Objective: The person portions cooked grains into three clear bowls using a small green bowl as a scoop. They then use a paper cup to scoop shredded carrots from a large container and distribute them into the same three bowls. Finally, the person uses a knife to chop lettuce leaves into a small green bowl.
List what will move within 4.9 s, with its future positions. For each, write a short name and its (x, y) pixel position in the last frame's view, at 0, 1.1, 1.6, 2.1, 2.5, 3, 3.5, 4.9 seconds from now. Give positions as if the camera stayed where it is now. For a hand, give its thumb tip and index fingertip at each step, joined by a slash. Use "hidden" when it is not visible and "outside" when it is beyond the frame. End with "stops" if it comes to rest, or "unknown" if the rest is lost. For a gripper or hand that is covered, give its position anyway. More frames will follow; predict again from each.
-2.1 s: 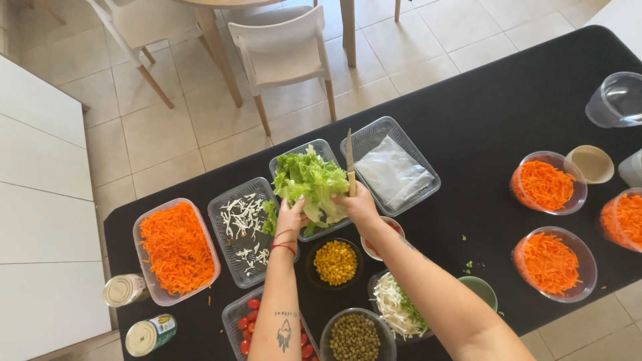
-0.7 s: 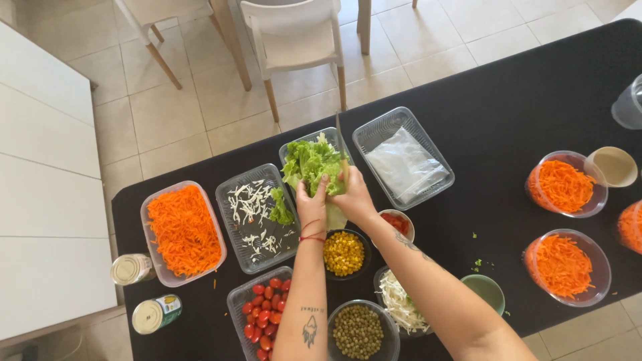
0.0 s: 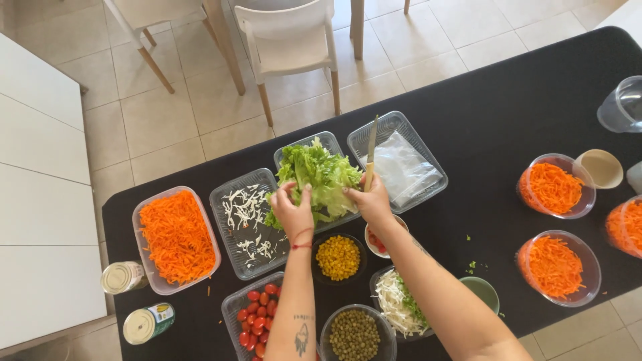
knife with wooden handle: (370, 156) (348, 158) (352, 162) (359, 181) (386, 180) (360, 191) (495, 234) (583, 290)
bunch of lettuce leaves: (315, 183) (314, 189) (314, 191) (286, 195) (268, 206) (311, 245) (441, 294) (474, 327)
left hand: (310, 183)/(297, 183) (310, 183)/(295, 171) (307, 179)/(312, 187) (299, 185)/(287, 189) (277, 215)/(262, 213) (320, 237)/(311, 229) (383, 262)/(418, 245) (491, 335)/(464, 309)
right hand: (343, 191)/(360, 183) (335, 201)/(348, 196) (321, 205)/(346, 193) (331, 208)/(350, 206) (361, 208)/(378, 211) (329, 235)/(352, 224) (461, 298)/(486, 277) (577, 313)/(586, 315)

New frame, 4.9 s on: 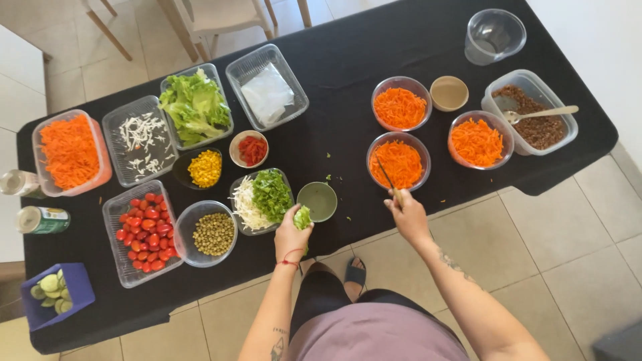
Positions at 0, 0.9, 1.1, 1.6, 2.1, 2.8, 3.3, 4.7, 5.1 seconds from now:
knife with wooden handle: (390, 183) (336, 201) (326, 202) (329, 197) (327, 198) (321, 192) (324, 183) (314, 181) (318, 195)
bunch of lettuce leaves: (302, 218) (321, 221) (325, 220) (321, 208) (322, 204) (316, 201) (309, 199) (321, 194) (318, 202)
left hand: (312, 222)/(298, 205) (331, 230)/(326, 218) (332, 226)/(332, 220) (320, 209)/(324, 210) (322, 203)/(322, 211) (323, 213)/(317, 194) (320, 206)/(314, 200) (321, 201)/(318, 207) (318, 202)/(314, 210)
right hand: (384, 202)/(393, 205) (348, 213)/(339, 212) (330, 214)/(336, 222) (334, 195)/(332, 219) (329, 193)/(328, 218) (324, 189)/(321, 213) (320, 189)/(328, 208) (313, 193)/(327, 208) (319, 188)/(316, 207)

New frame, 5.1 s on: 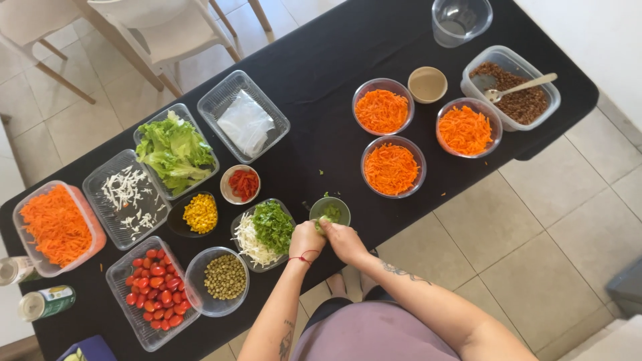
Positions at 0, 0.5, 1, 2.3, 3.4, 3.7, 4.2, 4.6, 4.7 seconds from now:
left hand: (321, 224)/(319, 231) (323, 223)/(325, 233) (326, 231)/(321, 233) (325, 230)/(315, 232) (319, 221)/(323, 222) (325, 231)/(319, 223) (321, 227)/(322, 225) (324, 227)/(320, 217) (333, 232)/(320, 217)
right hand: (321, 217)/(322, 234) (323, 221)/(328, 238) (337, 204)/(331, 238) (320, 227)/(333, 236) (319, 224)/(328, 239) (324, 212)/(322, 237) (333, 209)/(336, 236) (317, 229)/(333, 234) (321, 225)/(333, 235)

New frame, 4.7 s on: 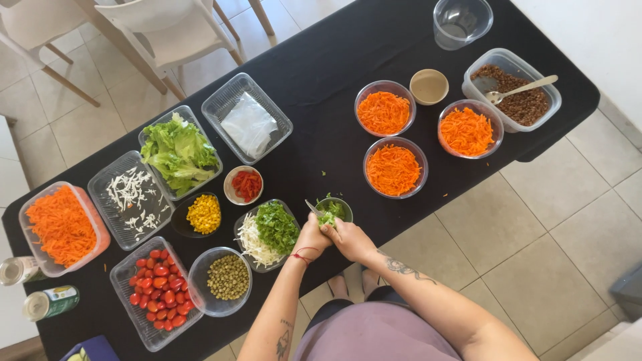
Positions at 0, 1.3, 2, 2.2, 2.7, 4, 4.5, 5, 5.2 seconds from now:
knife with wooden handle: (317, 213) (321, 213) (322, 216) (320, 215) (321, 216) (326, 215) (321, 217) (327, 221) (338, 230)
left hand: (335, 232)/(322, 218) (329, 228)/(323, 232) (327, 230)/(322, 233) (325, 230)/(323, 230) (326, 226)/(322, 232) (327, 227)/(325, 229) (328, 223)/(331, 232) (325, 220)/(327, 232) (327, 226)/(323, 224)
right hand: (323, 225)/(335, 235) (327, 217)/(334, 231) (327, 219)/(330, 233) (326, 219)/(331, 238) (324, 220)/(335, 240) (332, 211)/(336, 237) (332, 215)/(327, 233) (330, 213)/(336, 236) (345, 201)/(333, 237)

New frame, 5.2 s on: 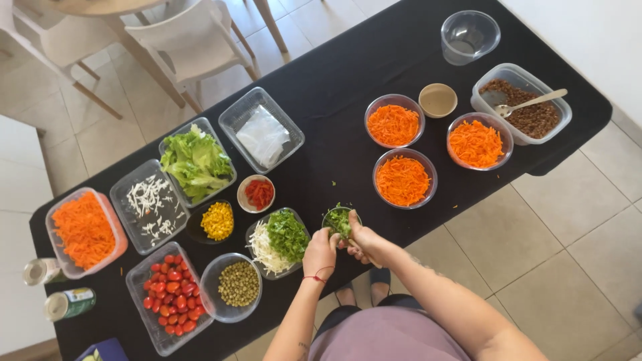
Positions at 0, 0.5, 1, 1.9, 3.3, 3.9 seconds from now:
knife with wooden handle: (346, 239) (349, 234) (355, 227) (364, 215) (312, 190) (343, 191)
small pale lettuce piece: hidden hidden hidden hidden (203, 173) (323, 212)
left hand: (335, 235)/(331, 233) (340, 232)/(338, 227) (340, 223)/(339, 217) (331, 232)/(328, 210) (194, 179)/(197, 176) (319, 216)/(317, 214)
right hand: (353, 210)/(341, 246) (347, 219)/(362, 250) (366, 241)/(361, 228) (377, 219)/(377, 215) (311, 203)/(329, 212) (331, 218)/(334, 216)

